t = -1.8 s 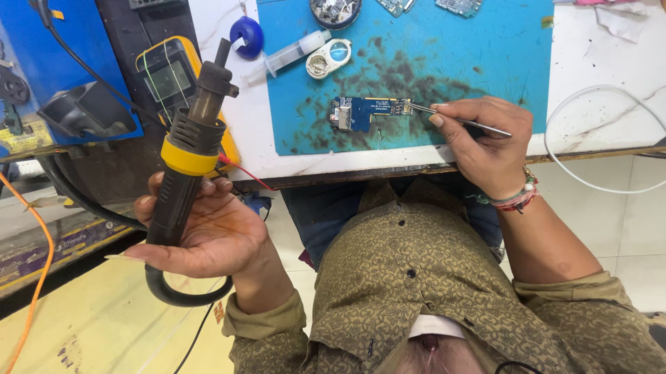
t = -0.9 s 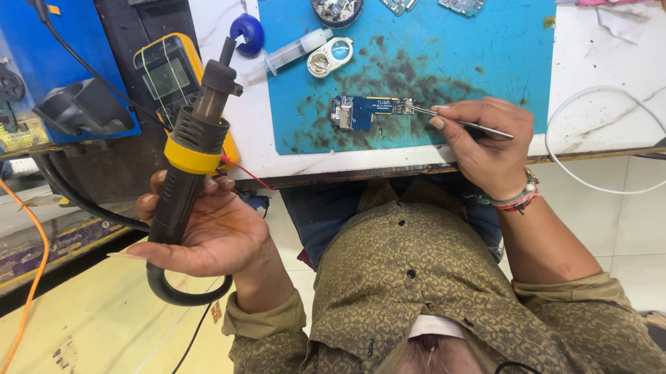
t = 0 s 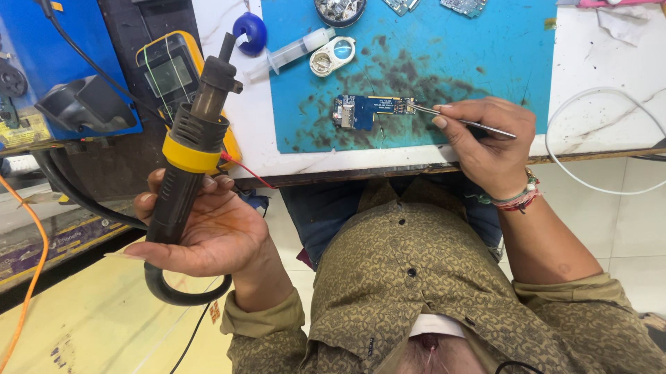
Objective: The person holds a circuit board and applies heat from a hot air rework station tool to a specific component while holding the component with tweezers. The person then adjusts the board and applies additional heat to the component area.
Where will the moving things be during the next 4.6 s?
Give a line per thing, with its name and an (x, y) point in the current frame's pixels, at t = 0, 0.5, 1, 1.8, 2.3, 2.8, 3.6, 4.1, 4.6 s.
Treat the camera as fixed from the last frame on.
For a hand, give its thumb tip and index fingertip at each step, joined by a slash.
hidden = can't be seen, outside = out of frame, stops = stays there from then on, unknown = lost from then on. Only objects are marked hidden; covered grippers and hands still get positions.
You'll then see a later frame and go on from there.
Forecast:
black hot air gun with yellow collar: (190, 156) (192, 157) (188, 161) (56, 89) (56, 107) stops
metal tweezers: (465, 121) (466, 122) (470, 120) (464, 122) (472, 116) (478, 118) (503, 118) (495, 117) (466, 148)
blue L-shaped circuit board: (369, 109) (369, 109) (369, 109) (369, 109) (369, 109) (386, 98) (395, 81) stops
clear plastic syringe: (292, 52) (292, 52) (292, 52) (292, 52) (292, 52) (292, 52) (292, 52) (261, 45) (370, 140)
left hand: (129, 254)/(156, 196) (131, 255)/(157, 197) (128, 256)/(155, 200) (76, 178)/(122, 141) (348, 154)/(318, 134) (369, 123)/(376, 72) (358, 93)/(365, 49) (258, 75)/(249, 35) (375, 142)/(363, 126)
right hand: (438, 117)/(445, 109) (439, 117)/(445, 108) (444, 115)/(450, 109) (441, 118)/(447, 111) (452, 110)/(458, 101) (459, 114)/(468, 102) (490, 118)/(503, 103) (480, 114)/(493, 100) (446, 144)/(454, 127)

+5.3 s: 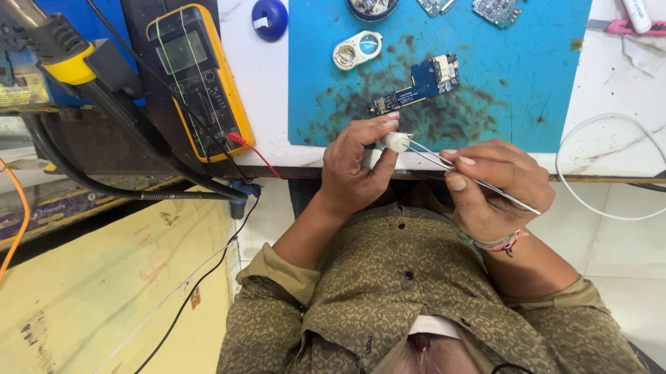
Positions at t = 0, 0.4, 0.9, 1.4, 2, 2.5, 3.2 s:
metal tweezers: (475, 179) (476, 182) (477, 183) (488, 149) (436, 131) stops
clear plastic syringe: (389, 142) (389, 145) (390, 144) (335, 92) (301, 66) stops
left hand: (398, 145)/(389, 129) (399, 144)/(388, 128) (399, 144)/(391, 128) (334, 106)/(320, 79) (379, 122)/(372, 101) (383, 119)/(381, 101) (382, 119)/(380, 101)
right hand: (448, 172)/(460, 160) (450, 175)/(461, 165) (450, 176)/(460, 165) (469, 148)/(474, 133) (426, 130)/(428, 119) stops

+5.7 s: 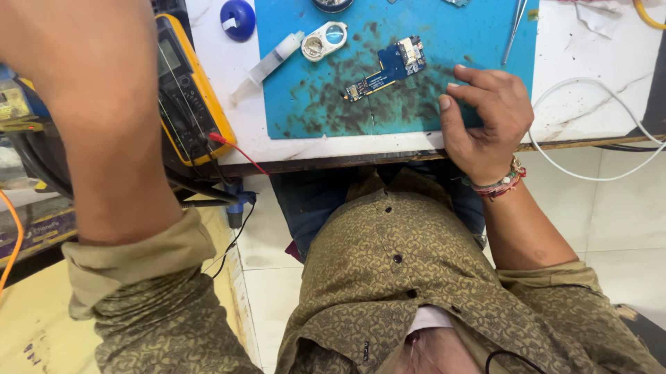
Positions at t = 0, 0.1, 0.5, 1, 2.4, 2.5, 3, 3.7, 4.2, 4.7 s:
dark slim soldering iron: hidden hidden (444, 97) (451, 118) (432, 129) stops
right hand: (448, 97)/(455, 90) (452, 98)/(460, 90) (433, 118)/(449, 100) (435, 111)/(444, 95) (407, 114)/(415, 109) (407, 115)/(416, 109) (409, 112)/(416, 107) (410, 115)/(418, 111) stops

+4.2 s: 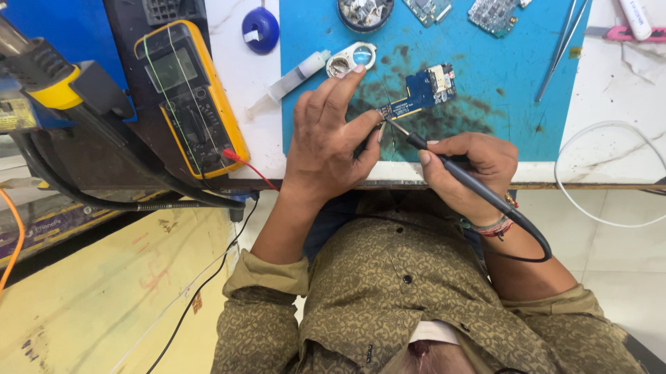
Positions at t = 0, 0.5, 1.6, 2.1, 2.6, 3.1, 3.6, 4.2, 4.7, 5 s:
left hand: (377, 133)/(375, 116) (377, 133)/(374, 116) (380, 137)/(376, 120) (382, 140)/(378, 121) (382, 140)/(377, 121) (381, 142)/(376, 121) (381, 143)/(376, 119) (382, 150)/(376, 121) stops

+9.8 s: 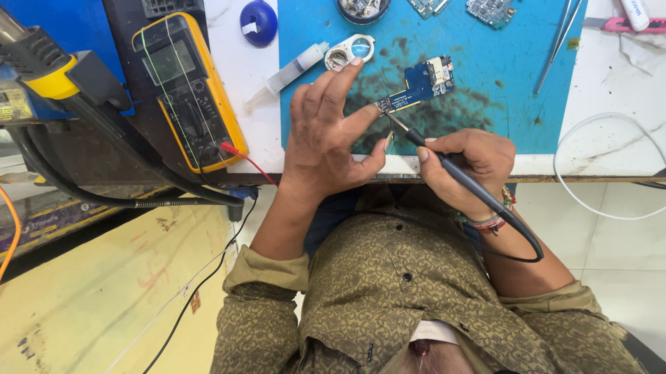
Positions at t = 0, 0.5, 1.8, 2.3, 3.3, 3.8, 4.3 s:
dark slim soldering iron: (447, 163) (449, 164) (458, 156) (467, 142) stops
right hand: (422, 148)/(433, 146) (422, 146)/(431, 143) (426, 137)/(433, 132) (433, 137)/(440, 129) stops

